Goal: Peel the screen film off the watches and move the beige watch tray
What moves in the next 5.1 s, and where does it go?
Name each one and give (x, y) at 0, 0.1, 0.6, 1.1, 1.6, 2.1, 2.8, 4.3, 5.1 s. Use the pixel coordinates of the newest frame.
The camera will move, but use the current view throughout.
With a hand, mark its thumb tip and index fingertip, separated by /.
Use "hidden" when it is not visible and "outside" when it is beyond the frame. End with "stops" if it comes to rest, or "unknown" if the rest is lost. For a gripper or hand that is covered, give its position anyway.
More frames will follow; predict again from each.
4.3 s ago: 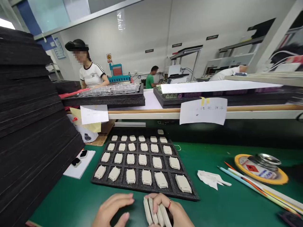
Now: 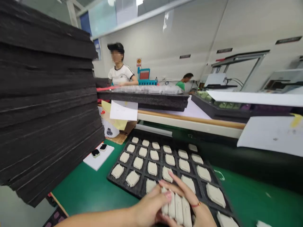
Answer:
stack of beige watches: (176, 207) (176, 205) (180, 208) (182, 206) (182, 206) (182, 213) (175, 214) (180, 211) (171, 211)
left hand: (171, 192)/(176, 190) (171, 188)/(178, 193) (169, 181)/(185, 193) (171, 185)/(185, 198) outside/(188, 204) outside/(188, 203) outside/(190, 205) (187, 215)/(181, 197) outside/(183, 196)
right hand: (164, 208)/(166, 174) (167, 208)/(173, 170) (166, 215)/(175, 171) (165, 215)/(177, 167) (168, 219)/(177, 165) (166, 222)/(182, 170) (202, 200)/(180, 164) (168, 218)/(178, 170) outside/(164, 183)

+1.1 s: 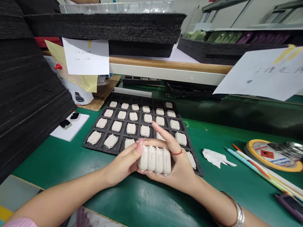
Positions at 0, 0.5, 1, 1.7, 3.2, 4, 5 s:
stack of beige watches: (154, 160) (155, 158) (154, 165) (148, 167) (153, 164) (145, 165) (148, 170)
left hand: (145, 143)/(158, 150) (160, 182)/(160, 154) (165, 194)/(161, 154) (160, 182)/(162, 156) (159, 166)/(155, 150) (164, 183)/(156, 148) (164, 194)/(163, 159)
right hand: (139, 169)/(153, 123) (141, 172)/(153, 121) (139, 176)/(158, 125) (176, 152)/(156, 120) (141, 171)/(154, 127) (142, 184)/(137, 144) (171, 144)/(147, 138)

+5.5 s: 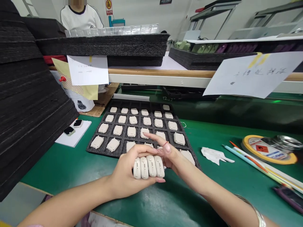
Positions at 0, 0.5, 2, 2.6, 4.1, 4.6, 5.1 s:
stack of beige watches: (149, 167) (152, 165) (143, 163) (144, 165) (139, 156) (140, 157) (141, 159)
beige watch: hidden hidden hidden hidden (164, 132) (153, 141) (153, 141)
clear screen film: hidden hidden (166, 152) (172, 116) hidden hidden hidden
left hand: (166, 185)/(158, 154) (160, 178)/(152, 140) (137, 151)/(156, 154) (136, 152)/(156, 154) (143, 143)/(148, 146) (138, 139)/(150, 148) (140, 141)/(149, 155)
right hand: (160, 141)/(144, 134) (137, 181)/(147, 128) (168, 155)/(175, 153) (183, 138)/(199, 119) (161, 139)/(163, 126) (155, 147)/(156, 133) (151, 154)/(153, 159)

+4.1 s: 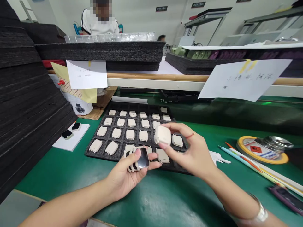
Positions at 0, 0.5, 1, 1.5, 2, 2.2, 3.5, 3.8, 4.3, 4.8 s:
stack of beige watches: (138, 160) (139, 161) (140, 163) (140, 167) (140, 167) (139, 168) (142, 164) (142, 167) stops
beige watch: (163, 136) (152, 145) (152, 145) (152, 145) (152, 145) (152, 145) hidden hidden hidden hidden
clear screen film: hidden hidden (146, 160) (163, 145) (145, 166) hidden hidden hidden hidden hidden
clear screen film: hidden hidden hidden hidden hidden hidden hidden (146, 167) (170, 136) (144, 168)
left hand: (142, 147)/(147, 149) (137, 142)/(149, 151) (139, 144)/(149, 159) (138, 147)/(153, 159) (138, 148)/(153, 161) (141, 152)/(150, 168) (143, 146)/(152, 160) (139, 147)/(153, 165) (138, 147)/(156, 161) (137, 146)/(153, 162)
right hand: (160, 142)/(162, 129) (154, 150)/(155, 136) (151, 158)/(152, 162) (172, 145)/(174, 144) (158, 184)/(141, 179) (141, 182)/(139, 157) (145, 178)/(150, 160) (149, 167)/(152, 171) (175, 143)/(180, 137) (159, 185)/(143, 182)

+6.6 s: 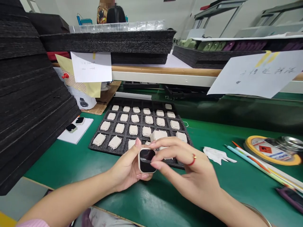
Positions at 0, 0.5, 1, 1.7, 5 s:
clear screen film: (148, 160) (176, 138) (147, 163) hidden hidden
left hand: (144, 138)/(154, 158) (142, 139)/(160, 159) (144, 141)/(154, 161) (147, 141)/(156, 158) unknown
right hand: (156, 159)/(156, 164) (185, 148)/(190, 145) (159, 180)/(147, 175) (149, 167)/(146, 144) (251, 173)/(241, 152)

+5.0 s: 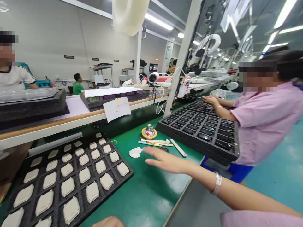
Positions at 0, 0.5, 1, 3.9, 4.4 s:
right hand: (145, 161)/(141, 150) (232, 133)/(234, 131) (226, 131)/(241, 124) unknown

